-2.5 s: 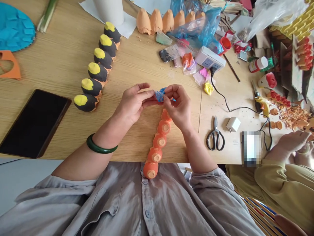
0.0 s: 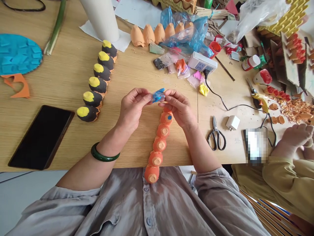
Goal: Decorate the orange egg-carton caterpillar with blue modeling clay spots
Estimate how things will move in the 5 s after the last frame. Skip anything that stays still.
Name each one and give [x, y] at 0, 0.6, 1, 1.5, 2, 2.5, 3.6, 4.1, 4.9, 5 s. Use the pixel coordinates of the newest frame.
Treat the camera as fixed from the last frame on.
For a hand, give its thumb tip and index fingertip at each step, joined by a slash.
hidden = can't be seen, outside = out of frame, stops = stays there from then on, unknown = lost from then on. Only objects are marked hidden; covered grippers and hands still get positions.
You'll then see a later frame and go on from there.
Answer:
left hand: [154, 93]/[146, 93] [158, 96]/[153, 92] [154, 91]/[152, 92] [161, 98]/[155, 96] [155, 90]/[148, 93] [157, 93]/[149, 96] [157, 94]/[150, 96] stops
right hand: [162, 95]/[165, 95] [168, 89]/[167, 92] [158, 97]/[161, 96] [160, 98]/[159, 98] [159, 100]/[156, 95] [159, 99]/[159, 99] [154, 103]/[159, 100] [159, 98]/[161, 97] [161, 98]/[159, 98] [161, 98]/[158, 97]

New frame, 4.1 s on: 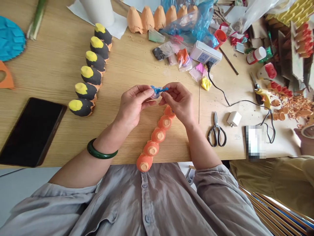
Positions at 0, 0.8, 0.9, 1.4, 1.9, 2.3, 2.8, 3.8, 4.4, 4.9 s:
small clear bag of blue clay: [156, 92] [157, 93] [157, 92] [157, 96] [158, 96] [156, 93] [152, 83] [151, 80] [156, 83] [152, 83]
left hand: [155, 88]/[148, 89] [155, 90]/[150, 90] [156, 89]/[149, 90] [157, 92]/[152, 92] [155, 92]/[152, 91] [158, 88]/[151, 90] [159, 88]/[155, 91] [156, 80]/[147, 83] [162, 84]/[150, 85] [153, 83]/[147, 85]
right hand: [158, 90]/[161, 90] [161, 91]/[159, 92] [161, 91]/[158, 91] [161, 94]/[157, 94] [161, 94]/[156, 92] [163, 94]/[157, 93] [159, 87]/[162, 90] [167, 85]/[164, 90] [159, 89]/[160, 92] [165, 85]/[162, 90]

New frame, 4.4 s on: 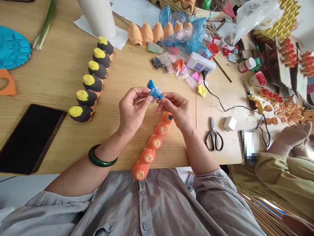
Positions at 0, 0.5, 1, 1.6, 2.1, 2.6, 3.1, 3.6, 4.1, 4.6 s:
small piece of blue clay: [161, 96] [163, 95] [162, 95] [169, 91] [173, 88] [177, 86] [166, 92] [177, 88] [163, 94] [166, 93]
left hand: [160, 92]/[149, 93] [152, 91]/[146, 92] [158, 100]/[151, 84] [159, 103]/[152, 81] [156, 102]/[152, 81] [158, 102]/[154, 81] [157, 101]/[154, 81] [159, 103]/[157, 86] stops
right hand: [158, 96]/[158, 99] [163, 93]/[160, 97] [161, 98]/[156, 95] [167, 95]/[159, 92] [166, 98]/[158, 95] [172, 94]/[165, 85] [168, 94]/[162, 86] [176, 89]/[167, 87] [167, 93]/[161, 91] [167, 97]/[158, 91]

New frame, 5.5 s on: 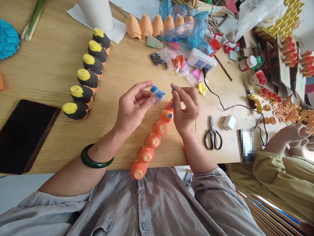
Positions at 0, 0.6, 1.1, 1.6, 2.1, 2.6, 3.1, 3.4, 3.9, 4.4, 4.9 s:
small piece of blue clay: [173, 88] [172, 87] [178, 84] [172, 85] hidden hidden hidden hidden [170, 88] [173, 86] [162, 89]
left hand: [160, 98]/[154, 84] [160, 99]/[156, 84] [161, 99]/[157, 84] [161, 101]/[158, 85] [162, 101]/[159, 85] [161, 100]/[154, 78] [157, 102]/[155, 77] [157, 103]/[158, 77] [157, 103]/[161, 79] [155, 98]/[148, 75] [157, 94]/[148, 77]
right hand: [167, 95]/[158, 87] [170, 92]/[161, 86] [170, 90]/[162, 84] [169, 91]/[162, 83] [164, 96]/[156, 88] [168, 92]/[160, 87] [170, 94]/[161, 85] [165, 96]/[157, 89] [170, 91]/[160, 87] [174, 90]/[165, 82] [165, 97]/[157, 82]

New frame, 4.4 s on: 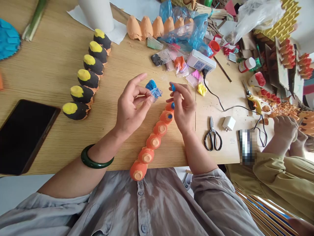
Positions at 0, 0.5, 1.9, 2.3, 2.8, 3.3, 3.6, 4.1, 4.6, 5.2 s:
small clear bag of blue clay: [154, 90] [155, 91] [154, 99] [154, 99] [154, 99] [154, 99] [154, 100] [158, 98] [157, 100] [155, 102]
small piece of blue clay: [173, 87] [162, 89] [171, 88] [171, 91] [171, 93] [172, 98] [172, 99] [172, 100] hidden hidden
left hand: [156, 99]/[148, 76] [158, 94]/[149, 78] [152, 95]/[151, 90] [152, 95]/[151, 90] [151, 95]/[152, 90] [149, 92]/[153, 88] [152, 95]/[154, 86] [161, 100]/[158, 89] [159, 103]/[161, 88] [159, 108]/[160, 106]
right hand: [175, 90]/[165, 83] [166, 98]/[157, 82] [169, 80]/[170, 90] [170, 80]/[171, 92] [170, 84]/[167, 85] [169, 92]/[168, 90] [157, 95]/[161, 100] [154, 94]/[165, 101] [157, 93]/[164, 100] [159, 91]/[171, 102]

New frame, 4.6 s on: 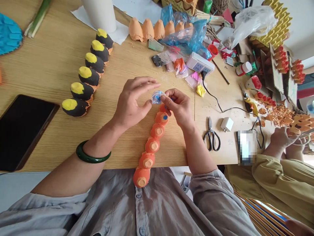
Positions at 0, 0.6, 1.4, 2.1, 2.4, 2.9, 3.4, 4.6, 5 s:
small clear bag of blue clay: [157, 98] [155, 101] [155, 95] [152, 92] [150, 89] [153, 93] [156, 95] [152, 98] [148, 94]
small piece of blue clay: hidden hidden [175, 98] [173, 90] [169, 96] [162, 95] hidden hidden hidden
left hand: [159, 101]/[162, 87] [159, 106]/[160, 105] [158, 92]/[157, 100] [154, 94]/[154, 91] [151, 94]/[150, 86] [155, 96]/[152, 89] [161, 99]/[160, 94] [163, 98]/[160, 98] [155, 92]/[156, 94]
right hand: [158, 91]/[164, 99] [160, 89]/[171, 101] [159, 89]/[165, 95] [172, 89]/[172, 88] [168, 84]/[166, 95] [161, 90]/[163, 98] [160, 88]/[164, 98] [156, 91]/[162, 99] [161, 90]/[163, 99]

